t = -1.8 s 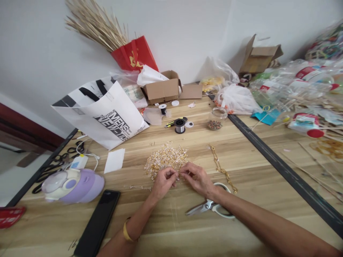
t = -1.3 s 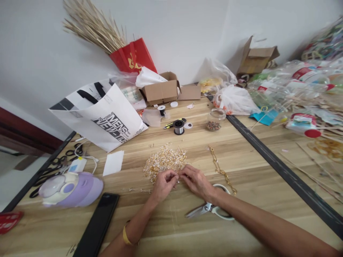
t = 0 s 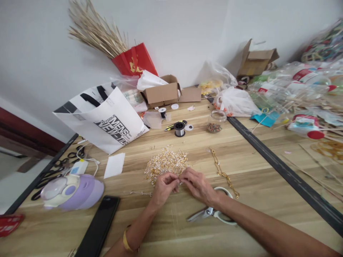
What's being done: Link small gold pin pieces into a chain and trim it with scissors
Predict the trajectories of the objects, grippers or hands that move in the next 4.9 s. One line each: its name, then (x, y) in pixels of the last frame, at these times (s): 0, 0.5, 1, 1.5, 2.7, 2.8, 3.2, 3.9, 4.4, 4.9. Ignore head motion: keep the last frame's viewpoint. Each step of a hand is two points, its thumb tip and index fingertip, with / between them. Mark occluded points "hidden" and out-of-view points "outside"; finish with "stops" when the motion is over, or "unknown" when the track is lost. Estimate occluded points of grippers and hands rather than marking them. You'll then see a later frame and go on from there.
right hand: (183, 180)/(179, 182) (183, 180)/(180, 183) (183, 177)/(181, 181) (182, 177)/(181, 177) (181, 180)/(178, 177) (181, 179)/(178, 179) (182, 178)/(180, 181) (183, 179)/(180, 182) (183, 177)/(183, 182) (187, 173)/(184, 169)

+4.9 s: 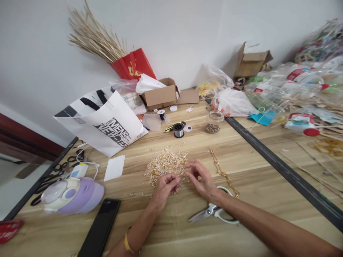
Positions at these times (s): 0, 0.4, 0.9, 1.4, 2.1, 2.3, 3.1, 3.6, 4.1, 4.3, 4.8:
right hand: (187, 173)/(184, 169) (181, 177)/(179, 179) (180, 176)/(182, 180) (182, 173)/(182, 174) (180, 175)/(183, 178) (181, 177)/(182, 178) (184, 181)/(179, 181) (183, 180)/(181, 183) stops

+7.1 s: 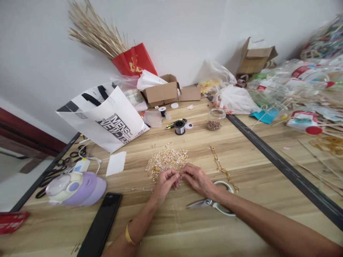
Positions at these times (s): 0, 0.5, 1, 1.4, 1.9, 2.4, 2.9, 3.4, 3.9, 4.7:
left hand: (181, 175)/(180, 180) (181, 177)/(179, 176) (179, 175)/(180, 177) (180, 173)/(179, 177) (182, 177)/(180, 176) (180, 174)/(180, 180) (178, 171)/(177, 176) (175, 169)/(174, 174) (175, 168)/(174, 174) (179, 169)/(178, 174)

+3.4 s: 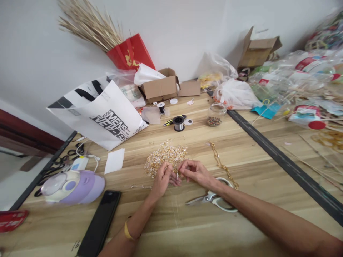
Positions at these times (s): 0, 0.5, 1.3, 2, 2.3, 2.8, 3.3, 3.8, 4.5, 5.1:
left hand: (174, 166)/(173, 171) (174, 165)/(173, 171) (178, 166)/(177, 171) (186, 175)/(182, 178) (185, 175)/(182, 178) (183, 175)/(179, 178) (180, 171)/(176, 175) (182, 175)/(178, 177) (180, 170)/(176, 173) (183, 173)/(178, 176)
right hand: (180, 171)/(183, 174) (182, 168)/(183, 172) (179, 171)/(181, 175) (181, 169)/(183, 173) (181, 168)/(183, 172) (184, 164)/(183, 165) (182, 174)/(176, 173) (182, 173)/(180, 176) stops

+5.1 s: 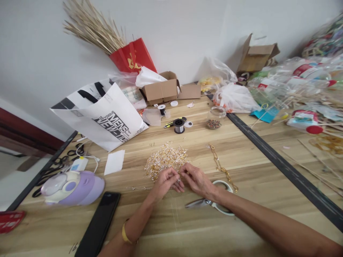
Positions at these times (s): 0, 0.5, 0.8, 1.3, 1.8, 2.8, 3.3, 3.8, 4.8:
right hand: (183, 174)/(182, 177) (181, 174)/(181, 178) (179, 173)/(178, 175) (184, 166)/(184, 167) (181, 177)/(178, 178) (181, 184)/(172, 173) (180, 175)/(180, 181) (182, 179)/(176, 170) (180, 176)/(182, 180)

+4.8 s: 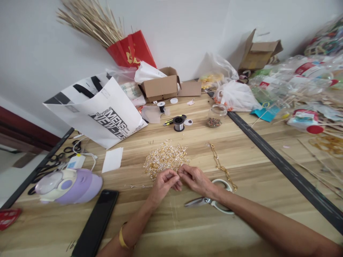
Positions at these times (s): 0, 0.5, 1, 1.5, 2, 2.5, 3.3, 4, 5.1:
right hand: (180, 175)/(181, 179) (178, 176)/(178, 176) (180, 173)/(181, 177) (180, 172)/(183, 177) (179, 175)/(182, 179) (180, 175)/(182, 178) (184, 172)/(177, 168) (182, 173)/(180, 176) (182, 169)/(181, 174)

